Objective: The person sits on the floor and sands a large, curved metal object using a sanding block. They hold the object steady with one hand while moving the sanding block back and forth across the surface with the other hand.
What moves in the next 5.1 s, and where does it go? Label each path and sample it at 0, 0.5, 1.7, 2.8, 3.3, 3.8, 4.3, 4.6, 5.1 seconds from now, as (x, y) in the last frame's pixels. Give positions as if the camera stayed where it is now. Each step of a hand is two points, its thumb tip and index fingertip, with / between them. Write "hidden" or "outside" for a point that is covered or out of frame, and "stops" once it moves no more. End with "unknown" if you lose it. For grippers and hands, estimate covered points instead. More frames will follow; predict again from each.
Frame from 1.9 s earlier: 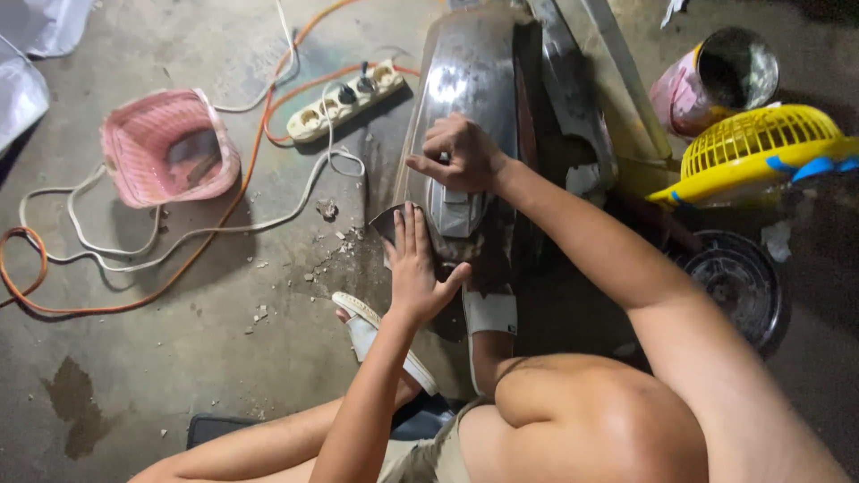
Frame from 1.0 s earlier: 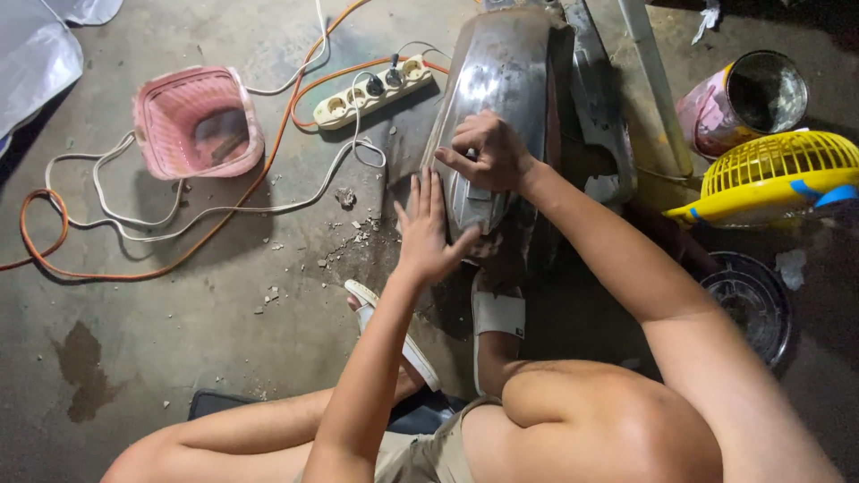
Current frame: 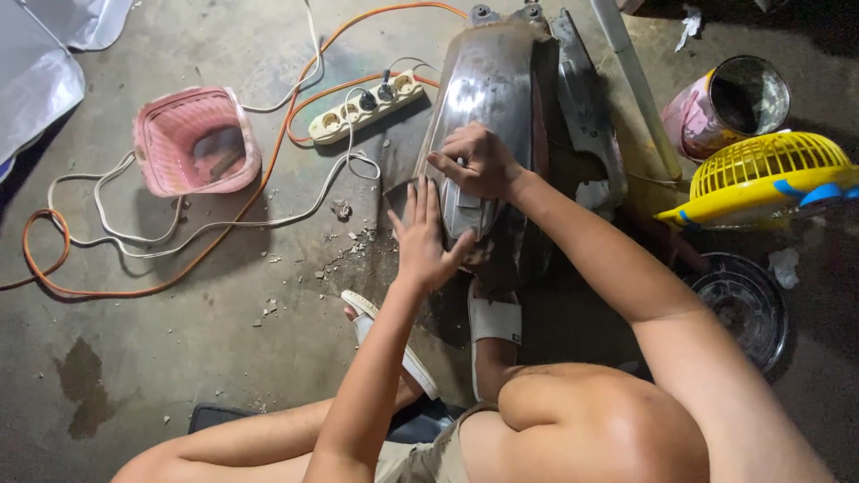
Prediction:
dark brown sandpaper sheet: (408, 200) (406, 206) (415, 238) (409, 217) (408, 227) (410, 237) (409, 238) (408, 197) (411, 201)
left hand: (477, 239)/(433, 186) (481, 237)/(431, 187) (495, 259)/(433, 213) (484, 249)/(429, 196) (485, 269)/(434, 205) (488, 279)/(437, 216) (487, 281)/(437, 216) (482, 243)/(434, 180) (484, 248)/(440, 183)

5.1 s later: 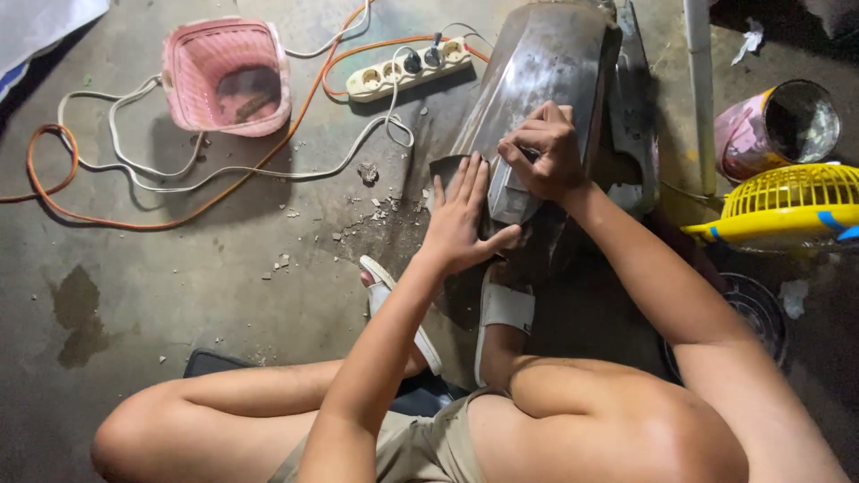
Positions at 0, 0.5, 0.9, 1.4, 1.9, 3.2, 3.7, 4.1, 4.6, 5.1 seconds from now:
dark brown sandpaper sheet: (451, 177) (460, 160) (461, 162) (456, 162) (459, 160) (469, 146) (463, 155) (469, 161) (467, 169) (475, 164)
left hand: (519, 238)/(483, 164) (497, 217)/(493, 155) (476, 193)/(489, 163) (469, 191)/(483, 151) (471, 198)/(483, 153) (489, 152)/(501, 131) (469, 193)/(475, 149) (473, 202)/(477, 140) (476, 215)/(480, 143) (472, 206)/(480, 145)
right hand: (495, 141)/(505, 153) (494, 144)/(501, 158) (487, 151)/(497, 159) (479, 156)/(494, 158) (489, 153)/(495, 154) (491, 145)/(496, 148) (480, 134)/(500, 145) (496, 124)/(512, 141) (487, 132)/(502, 140) (511, 141)/(499, 125)

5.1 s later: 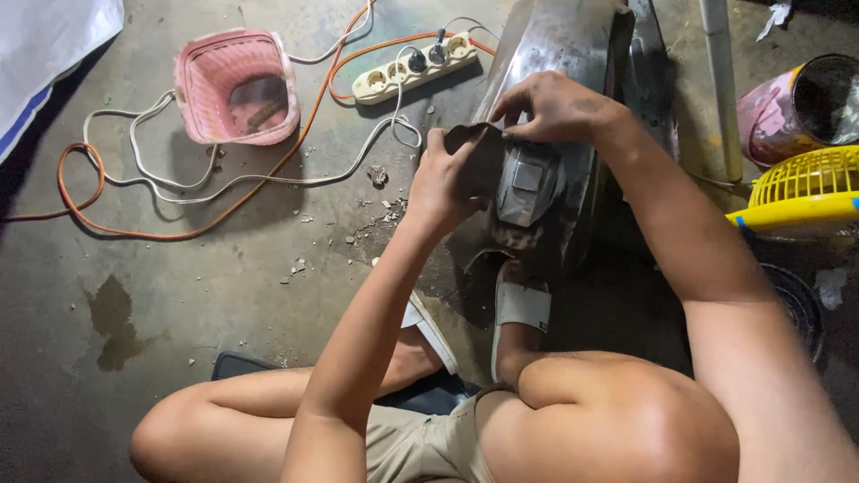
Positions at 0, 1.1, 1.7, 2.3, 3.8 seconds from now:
dark brown sandpaper sheet: (475, 158) (477, 171) (483, 174) (481, 158) (475, 174)
left hand: (475, 201)/(478, 139) (480, 203)/(476, 155) (483, 211)/(482, 143) (498, 163)/(481, 126) (488, 167)/(475, 140)
right hand: (510, 133)/(497, 117) (522, 139)/(502, 137) (529, 137)/(507, 140) (506, 108)/(511, 114) (512, 109)/(515, 110)

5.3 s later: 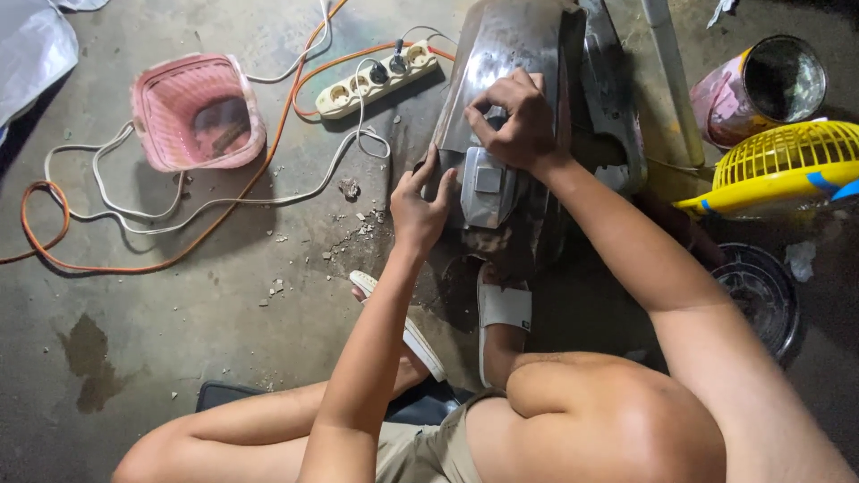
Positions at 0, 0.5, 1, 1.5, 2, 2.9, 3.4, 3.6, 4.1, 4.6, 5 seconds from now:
dark brown sandpaper sheet: (440, 177) (440, 191) (439, 209) (435, 231) (430, 221) (420, 195) (427, 212) (432, 236) (426, 202) (405, 231) (393, 239)
left hand: (452, 176)/(437, 148) (449, 184)/(439, 158) (449, 201)/(440, 174) (453, 231)/(426, 200) (466, 245)/(457, 211) (442, 215)/(431, 180) (472, 244)/(444, 196) (511, 291)/(449, 217) (503, 245)/(430, 183) (388, 227)/(398, 214) (360, 233)/(375, 226)

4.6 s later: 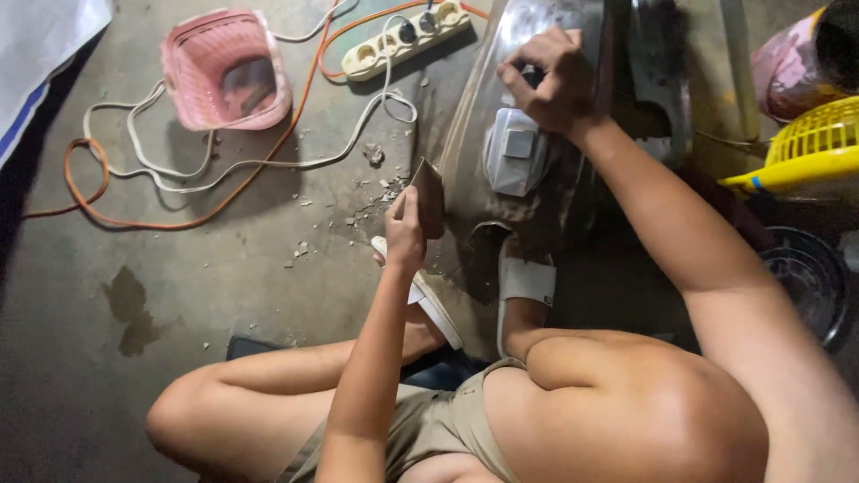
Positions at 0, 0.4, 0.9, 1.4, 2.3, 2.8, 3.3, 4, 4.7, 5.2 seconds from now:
dark brown sandpaper sheet: (428, 199) (416, 207) (435, 208) (443, 183) (449, 178) (441, 160) (448, 181) (440, 153) (442, 168) (443, 158)
left hand: (411, 194)/(422, 181) (383, 200)/(399, 193) (436, 208)/(433, 167) (526, 247)/(464, 172) (516, 219)/(467, 156) (525, 215)/(465, 144) (528, 228)/(467, 154) (520, 197)/(456, 136) (525, 212)/(456, 146) (526, 201)/(457, 137)

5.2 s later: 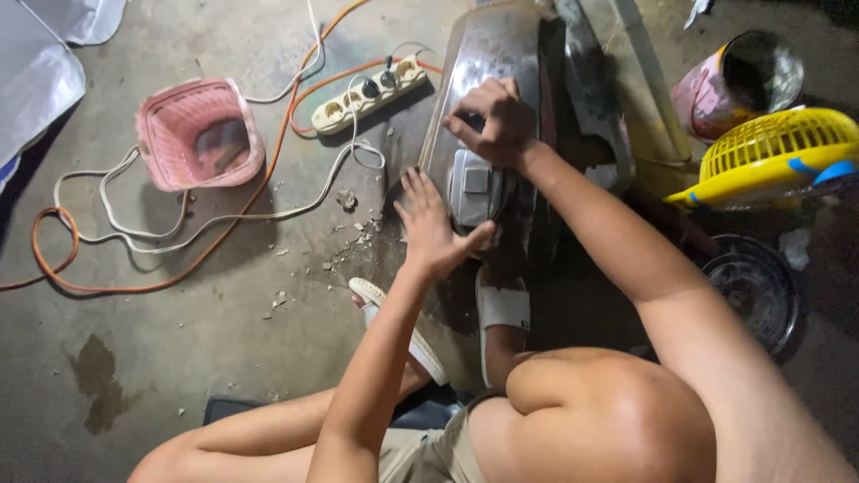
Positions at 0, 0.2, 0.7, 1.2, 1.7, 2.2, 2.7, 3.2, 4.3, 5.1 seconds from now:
dark brown sandpaper sheet: (412, 197) (409, 198) (415, 215) (414, 206) (405, 212) (406, 204) (409, 216) (414, 213) (410, 213) (419, 222)
left hand: (492, 232)/(424, 177) (491, 232)/(425, 178) (498, 252)/(429, 190) (502, 251)/(430, 187) (493, 249)/(424, 191) (493, 250)/(422, 186) (506, 270)/(426, 200) (512, 271)/(432, 201) stops

